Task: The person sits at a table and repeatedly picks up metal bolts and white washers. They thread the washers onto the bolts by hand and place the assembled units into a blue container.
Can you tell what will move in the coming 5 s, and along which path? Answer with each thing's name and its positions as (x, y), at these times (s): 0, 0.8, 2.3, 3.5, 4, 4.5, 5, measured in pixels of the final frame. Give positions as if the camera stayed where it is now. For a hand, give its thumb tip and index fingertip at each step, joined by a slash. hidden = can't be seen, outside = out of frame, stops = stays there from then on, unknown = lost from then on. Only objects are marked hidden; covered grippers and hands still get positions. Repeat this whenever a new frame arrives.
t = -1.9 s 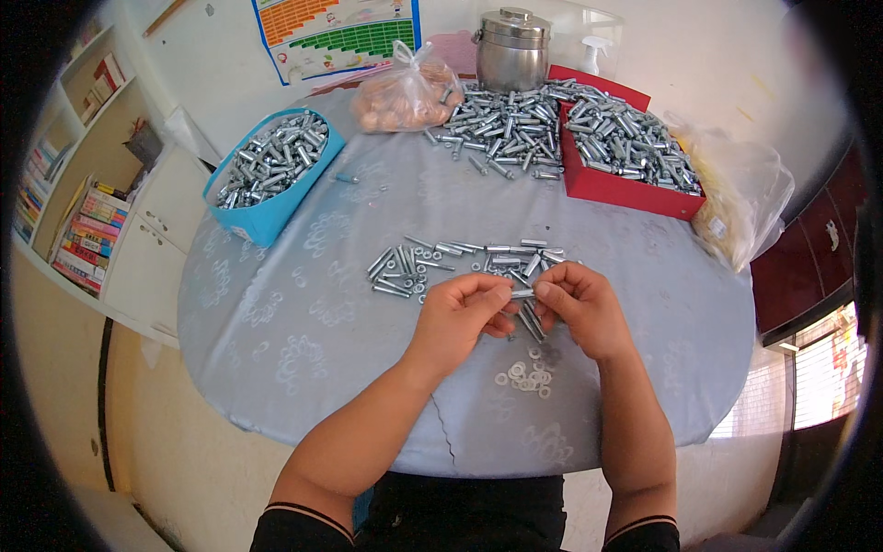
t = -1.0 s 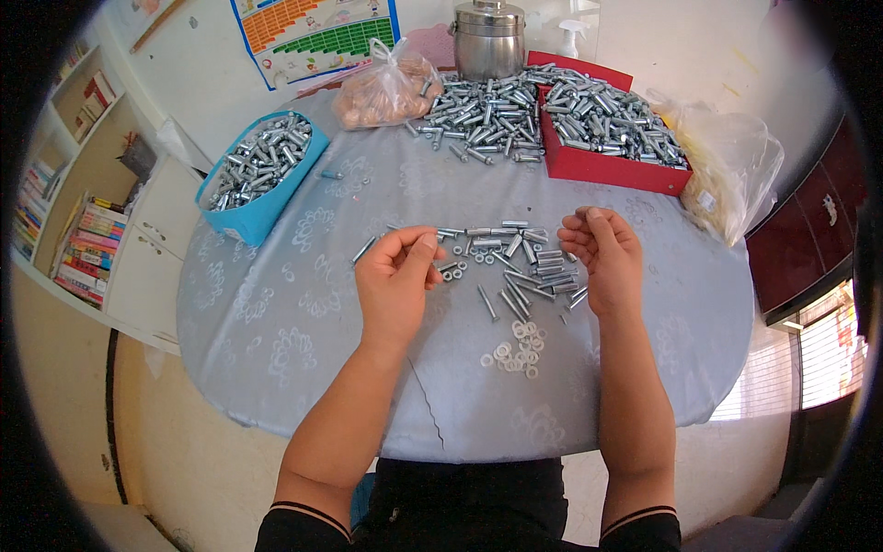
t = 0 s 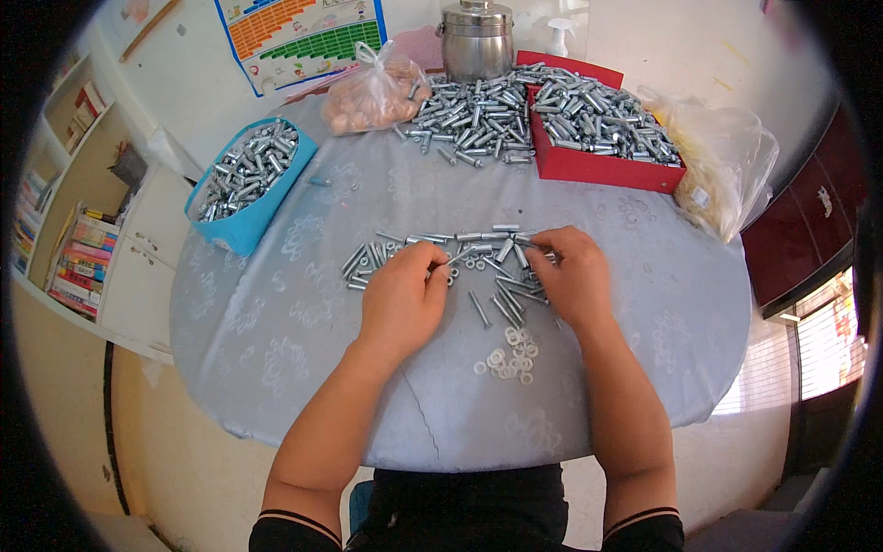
thin silver bolt: (457, 258) (462, 270) (471, 283) (462, 270) (470, 274) (473, 277) (476, 284)
silver metal sleeve: (527, 243) (519, 260) (480, 281) (462, 270) (469, 274) (474, 277) (480, 283)
white washer: hidden hidden hidden (513, 301) (496, 270) (494, 275) (494, 282)
left hand: (442, 272)/(439, 265) (449, 281)/(449, 271) (467, 291)/(472, 272) (449, 278)/(454, 263) (454, 282)/(460, 268) (458, 283)/(464, 271) (462, 289)/(470, 276)
right hand: (536, 253)/(540, 240) (521, 272)/(526, 264) (501, 277)/(499, 275) (518, 304)/(519, 297) (506, 278)/(509, 269) (501, 286)/(509, 280) (500, 284)/(501, 276)

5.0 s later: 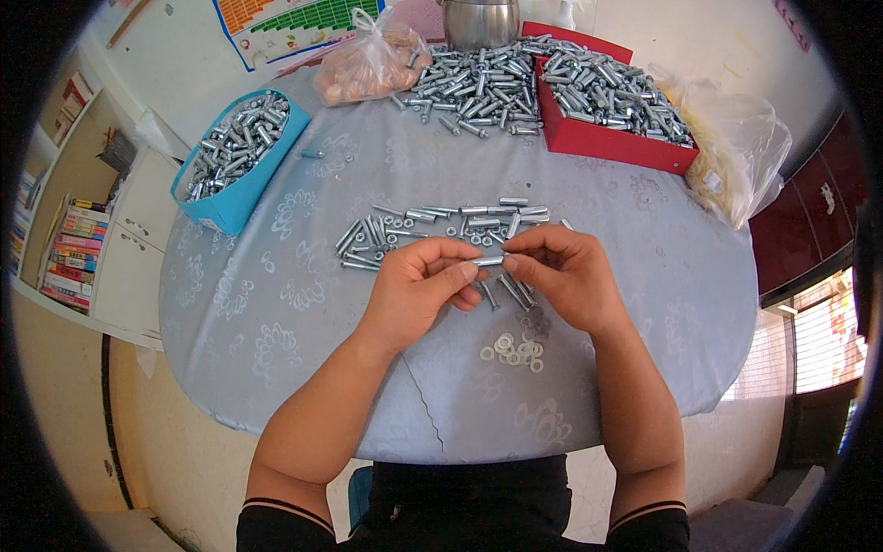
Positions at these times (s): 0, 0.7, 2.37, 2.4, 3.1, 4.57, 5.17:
thin silver bolt: (484, 262) (475, 251) (482, 260) (482, 260) (476, 249) hidden (442, 221)
silver metal sleeve: (488, 261) (476, 251) (485, 260) (485, 260) (478, 249) hidden (442, 221)
right hand: (510, 262)/(511, 253) (535, 320)/(533, 314) (506, 260)/(507, 258) (505, 260)/(506, 258) (491, 278)/(502, 267) (558, 272)/(554, 261) (521, 254)/(518, 243)

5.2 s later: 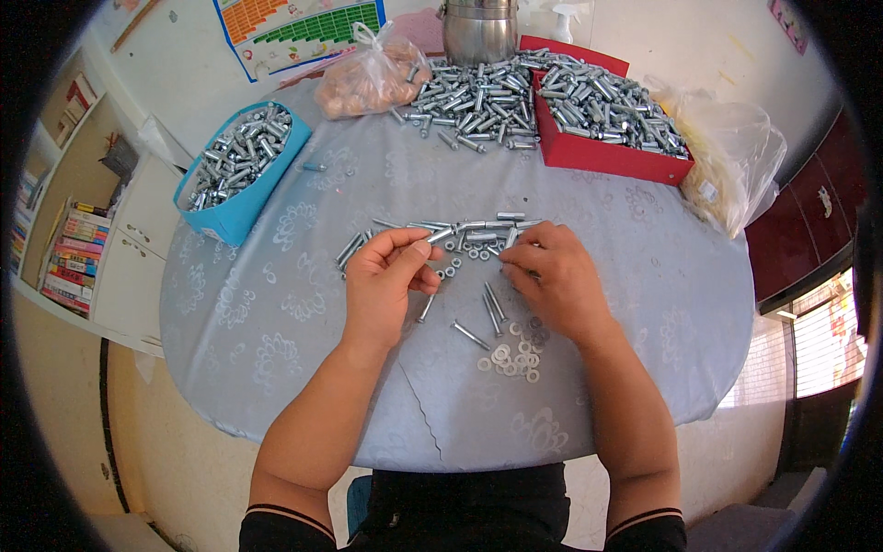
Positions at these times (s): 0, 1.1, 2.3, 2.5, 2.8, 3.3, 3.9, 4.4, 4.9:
thin silver bolt: (440, 236) (473, 262) (478, 265) (479, 267) (477, 267) (481, 269) (494, 155) hidden hidden
silver metal sleeve: (440, 236) (473, 262) (476, 265) (477, 267) (477, 267) (482, 269) (494, 155) hidden hidden
left hand: (423, 244)/(429, 234) (455, 266)/(462, 254) (458, 268)/(464, 256) (457, 269)/(464, 258) (455, 268)/(463, 259) (460, 274)/(467, 262) (425, 252)/(431, 241) (368, 229)/(373, 220) (435, 312)/(411, 307)
right hand: (518, 267)/(515, 257) (501, 261)/(501, 262) (513, 259)/(511, 252) (507, 270)/(508, 257) (502, 274)/(502, 265) (503, 269)/(502, 266) (573, 206)/(549, 205) (592, 213)/(575, 219) (589, 213)/(576, 217)

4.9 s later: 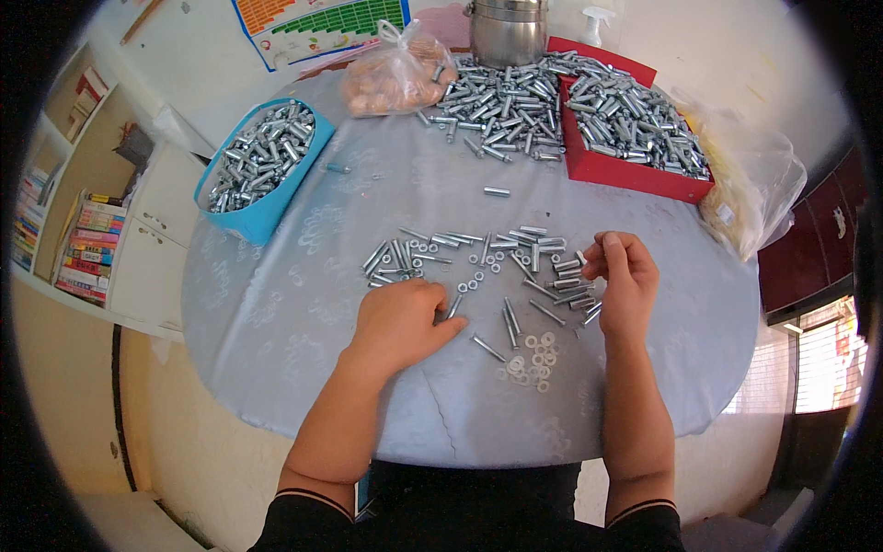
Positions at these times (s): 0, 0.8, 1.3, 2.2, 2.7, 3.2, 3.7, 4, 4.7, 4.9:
thin silver bolt: (454, 308) (479, 288) (487, 286) (494, 288) (494, 292) (488, 280) (491, 288) (492, 291) (499, 301) (500, 298)
silver metal sleeve: (567, 265) (563, 267) (558, 275) (527, 276) (499, 291) (485, 282) (488, 288) (489, 291) (499, 301) (500, 298)
white washer: hidden hidden hidden hidden hidden hidden (528, 340) (529, 341) (521, 302) (523, 297)
left hand: (456, 321)/(434, 315) (467, 304)/(460, 296) (473, 300)/(468, 293) (478, 299)/(476, 289) (473, 298)/(483, 283) (472, 290)/(480, 277) (473, 295)/(481, 281) (473, 296)/(480, 283) (481, 304)/(490, 293) (482, 302)/(490, 291)
right hand: (609, 237)/(597, 239) (581, 273)/(577, 260) (570, 286)/(566, 274) (535, 282)/(540, 264) (522, 295)/(520, 281) (541, 331)/(537, 318) (541, 342)/(539, 338) (539, 340)/(540, 337) (531, 300)/(531, 297) (530, 298)/(526, 294)

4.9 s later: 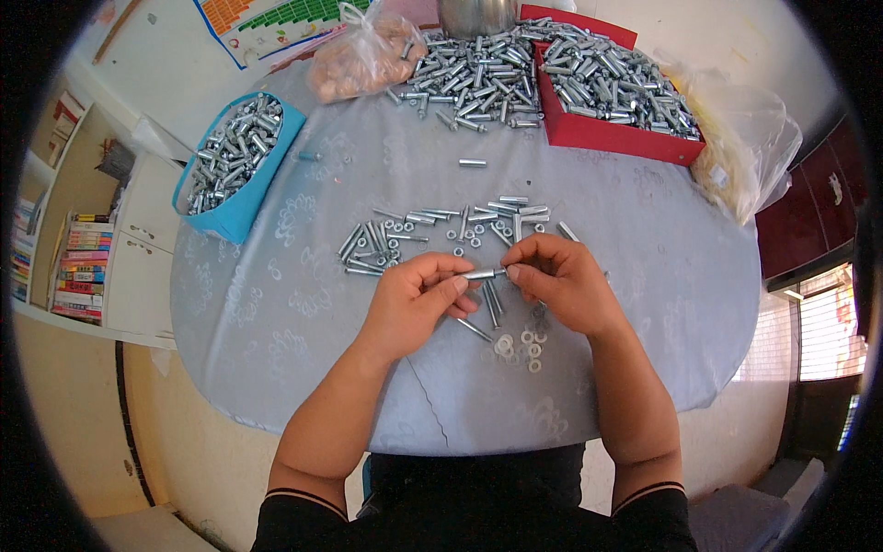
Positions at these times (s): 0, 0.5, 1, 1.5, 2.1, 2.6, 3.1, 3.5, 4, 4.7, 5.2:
thin silver bolt: (480, 275) (479, 275) (496, 275) (481, 328) (495, 345) (492, 345) (492, 352) (494, 302) (491, 269) stops
silver metal sleeve: (479, 275) (479, 275) (496, 275) (479, 328) (494, 346) (490, 345) (492, 352) (492, 302) (491, 269) (486, 262) (490, 268)
white washer: (505, 272) (497, 271) (515, 272) (493, 324) (509, 342) (507, 343) (506, 349) (511, 296) (505, 264) (500, 258) hidden
small silver nut: hidden hidden hidden hidden hidden hidden hidden hidden (538, 229) (516, 246) (509, 264)
left hand: (461, 281)/(470, 268) (461, 281)/(470, 268) (471, 285)/(482, 270) (459, 340)/(468, 324) (477, 356)/(486, 340) (473, 356)/(485, 341) (471, 359)/(483, 343) (473, 309)/(484, 293) (471, 277)/(480, 260) stops
right hand: (513, 272)/(509, 268) (509, 273)/(505, 269) (528, 273)/(523, 264) (548, 344)/(543, 332) (546, 343)/(542, 333) (520, 347)/(521, 338) (514, 352)/(517, 346) (546, 279)/(551, 278) (541, 236)/(552, 231) (521, 252)/(521, 242) (511, 265)/(513, 257)

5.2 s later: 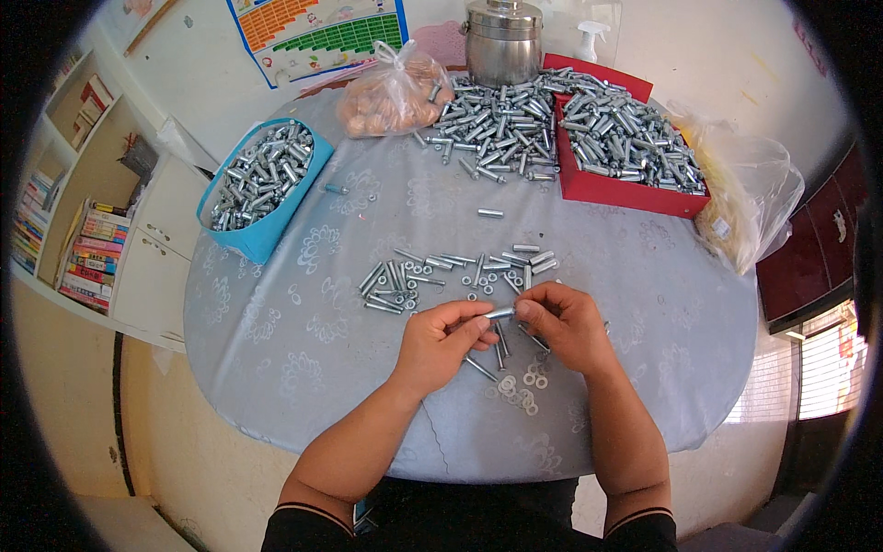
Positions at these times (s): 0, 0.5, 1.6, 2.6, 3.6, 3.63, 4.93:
right hand: (520, 312)/(521, 304) (523, 313)/(528, 311) (521, 318)/(523, 311) (519, 318)/(519, 316) (576, 261)/(563, 237) (574, 265)/(559, 243) (513, 200)/(512, 198)

